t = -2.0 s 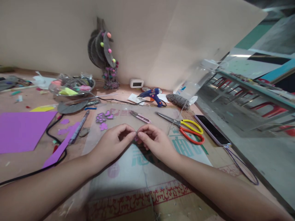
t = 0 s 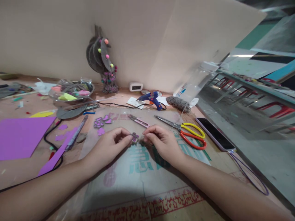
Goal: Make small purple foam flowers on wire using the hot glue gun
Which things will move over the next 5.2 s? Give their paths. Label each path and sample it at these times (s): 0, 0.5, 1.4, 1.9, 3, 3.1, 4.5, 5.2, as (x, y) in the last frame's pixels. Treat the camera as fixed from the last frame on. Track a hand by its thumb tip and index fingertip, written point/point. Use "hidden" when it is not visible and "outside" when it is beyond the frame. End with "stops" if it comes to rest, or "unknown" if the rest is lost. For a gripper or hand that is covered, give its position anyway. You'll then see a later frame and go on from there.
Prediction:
small purple foam flower with twine edging: (134, 138) (136, 140) (136, 142) (137, 144) (135, 138) stops
gray twine strand: (142, 139) (141, 141) hidden hidden (150, 139) (144, 139) (142, 138) hidden
left hand: (132, 137)/(131, 141) (133, 139)/(132, 143) (134, 143)/(134, 146) (135, 143)/(135, 146) (132, 137)/(132, 141) (132, 137)/(133, 140) (132, 137)/(131, 141) (134, 140)/(133, 142)
right hand: (147, 134)/(144, 136) (144, 135)/(145, 135) (139, 140)/(137, 141) (141, 140)/(138, 142) (159, 118)/(158, 120) (149, 127)/(149, 128) (144, 133)/(143, 135) (139, 139)/(138, 141)

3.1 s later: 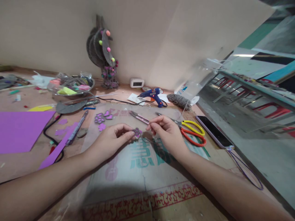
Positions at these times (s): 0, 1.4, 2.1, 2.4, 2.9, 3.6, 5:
right hand: (151, 123)/(151, 124) (146, 129)/(145, 131) (141, 135)/(140, 137) (141, 136)/(139, 138) (142, 132)/(139, 138) (141, 136)/(139, 140) (155, 122)/(148, 123)

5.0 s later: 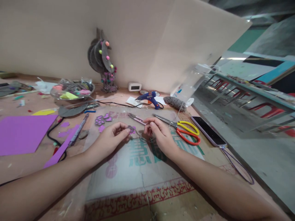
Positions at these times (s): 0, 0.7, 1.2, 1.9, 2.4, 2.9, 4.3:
left hand: (131, 130)/(129, 133) (131, 130)/(130, 133) (131, 132)/(130, 134) (132, 136)/(131, 138) (133, 135)/(131, 137) (134, 135)/(133, 137) (133, 134)/(130, 136)
right hand: (150, 123)/(144, 123) (149, 123)/(149, 132) (146, 125)/(144, 130) (141, 130)/(139, 132) (139, 134)/(137, 135) (138, 136)/(137, 134) (156, 120)/(156, 123)

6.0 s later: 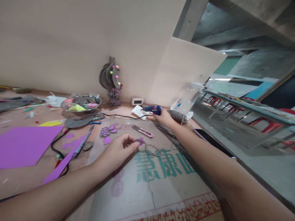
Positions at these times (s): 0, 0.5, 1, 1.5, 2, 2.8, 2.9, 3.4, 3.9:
small purple foam flower with twine edging: (140, 142) (141, 141) (138, 137) (135, 134) stops
blue hot glue gun: (154, 109) (162, 107) (165, 122) (155, 132) (169, 125) (161, 139) (161, 139) (159, 141) (159, 141)
left hand: (139, 143)/(137, 145) (139, 143)/(137, 147) (137, 139)/(135, 142) (137, 134)/(132, 137) (136, 136)/(132, 138) stops
right hand: (152, 115)/(155, 111) (160, 113)/(160, 114) (159, 130)/(155, 132) (150, 142)/(142, 145) (160, 133)/(156, 138) (155, 145)/(160, 144) (154, 146)/(160, 144) (152, 147)/(159, 147) (152, 147)/(158, 147)

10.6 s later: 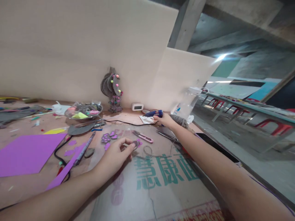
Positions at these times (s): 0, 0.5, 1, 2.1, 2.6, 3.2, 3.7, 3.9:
small purple foam flower with twine edging: (137, 144) (136, 143) (135, 140) (140, 148) stops
left hand: (136, 143)/(134, 148) (134, 142)/(132, 146) (133, 142)/(131, 146) (137, 149)/(137, 153) (137, 150)/(138, 149) (140, 150)/(141, 150) (138, 148)/(140, 153) (137, 148)/(138, 154)
right hand: (153, 117)/(155, 117) (158, 123)/(161, 125) (142, 148)/(143, 138) (145, 142)/(145, 145) (143, 142)/(144, 144) (142, 143)/(143, 145) stops

